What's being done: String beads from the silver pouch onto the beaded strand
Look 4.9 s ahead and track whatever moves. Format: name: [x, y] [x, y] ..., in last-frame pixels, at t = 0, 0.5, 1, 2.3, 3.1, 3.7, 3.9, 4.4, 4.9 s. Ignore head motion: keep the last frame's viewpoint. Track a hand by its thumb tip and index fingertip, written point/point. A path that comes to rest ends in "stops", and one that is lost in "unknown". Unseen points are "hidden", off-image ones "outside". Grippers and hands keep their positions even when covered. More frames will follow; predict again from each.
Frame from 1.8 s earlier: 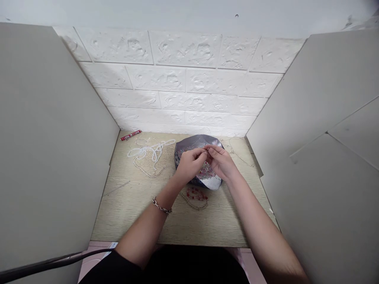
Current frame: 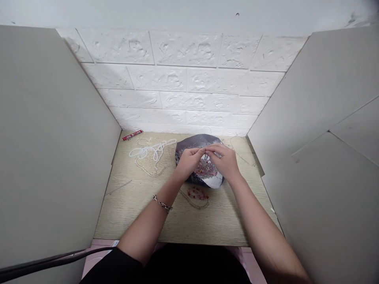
left hand: [207, 148]/[201, 159] [207, 149]/[198, 160] [209, 150]/[208, 156] stops
right hand: [207, 151]/[202, 151] [208, 152]/[204, 154] [212, 149]/[208, 151] [211, 145]/[210, 145] [210, 148]/[209, 146] [209, 149]/[209, 146] [209, 148]/[209, 146] [209, 149]/[208, 147] [207, 151]/[205, 149]

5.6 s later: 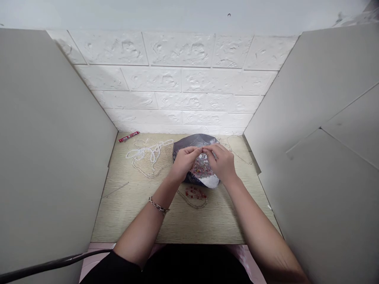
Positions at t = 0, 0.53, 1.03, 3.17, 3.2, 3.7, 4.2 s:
red and clear beaded strand: [195, 194] [196, 194] [196, 196] [210, 142] [210, 143] [203, 169] [216, 221]
left hand: [204, 148]/[203, 155] [206, 151]/[209, 157] [213, 159]/[214, 166] [198, 144]/[214, 154] [198, 144]/[214, 154] [195, 141]/[207, 151] [193, 142]/[206, 149]
right hand: [206, 151]/[202, 150] [210, 151]/[207, 150] [226, 138]/[221, 138] unknown

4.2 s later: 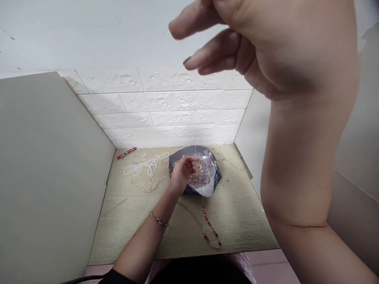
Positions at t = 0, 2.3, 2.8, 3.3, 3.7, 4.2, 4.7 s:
red and clear beaded strand: [210, 229] [197, 197] [195, 195] [192, 204] [191, 207] [191, 202] [192, 205]
left hand: [185, 155]/[197, 160] [190, 147]/[193, 154] [188, 155]/[191, 160] [184, 153]/[187, 160] [197, 147]/[199, 153] [201, 153]/[200, 162] [189, 164]/[185, 170]

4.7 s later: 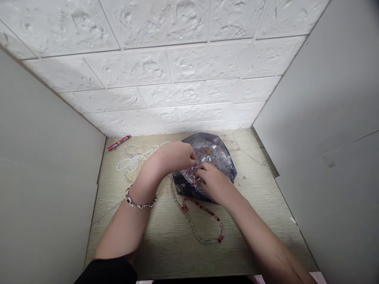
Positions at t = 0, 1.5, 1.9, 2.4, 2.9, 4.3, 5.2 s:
left hand: [196, 163]/[191, 170] [195, 152]/[188, 161] [204, 155]/[197, 163] [211, 157]/[207, 166] [210, 158]/[205, 167] [216, 160]/[211, 170] [215, 161]/[206, 170]
right hand: [199, 179]/[197, 180] [201, 167]/[198, 170] [216, 153]/[215, 154] [215, 156]/[212, 153] [214, 158]/[212, 154] [218, 159]/[213, 160] [213, 162]/[208, 158]

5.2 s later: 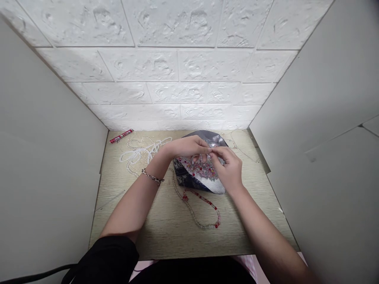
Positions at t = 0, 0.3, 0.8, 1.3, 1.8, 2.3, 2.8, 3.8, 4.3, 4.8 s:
left hand: [216, 153]/[207, 161] [215, 154]/[209, 162] [215, 153]/[207, 163] [209, 154]/[208, 161] [210, 153]/[205, 159] [210, 159]/[207, 166] [208, 143]/[201, 150] [209, 146]/[204, 153] [212, 150]/[205, 156] [213, 150]/[201, 154]
right hand: [213, 155]/[209, 151] [213, 154]/[209, 150] [214, 155]/[209, 150] [213, 155]/[208, 151] [211, 156]/[205, 152] [215, 155]/[209, 151] [212, 166]/[209, 170] [215, 150]/[214, 149] stops

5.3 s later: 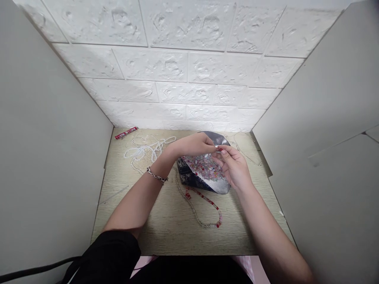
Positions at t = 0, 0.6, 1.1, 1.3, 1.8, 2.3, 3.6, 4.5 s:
left hand: [219, 150]/[204, 153] [217, 152]/[204, 154] [216, 151]/[208, 158] [217, 152]/[208, 158] [215, 152]/[207, 158] [216, 152]/[210, 160] [216, 153]/[208, 159] [222, 152]/[208, 154]

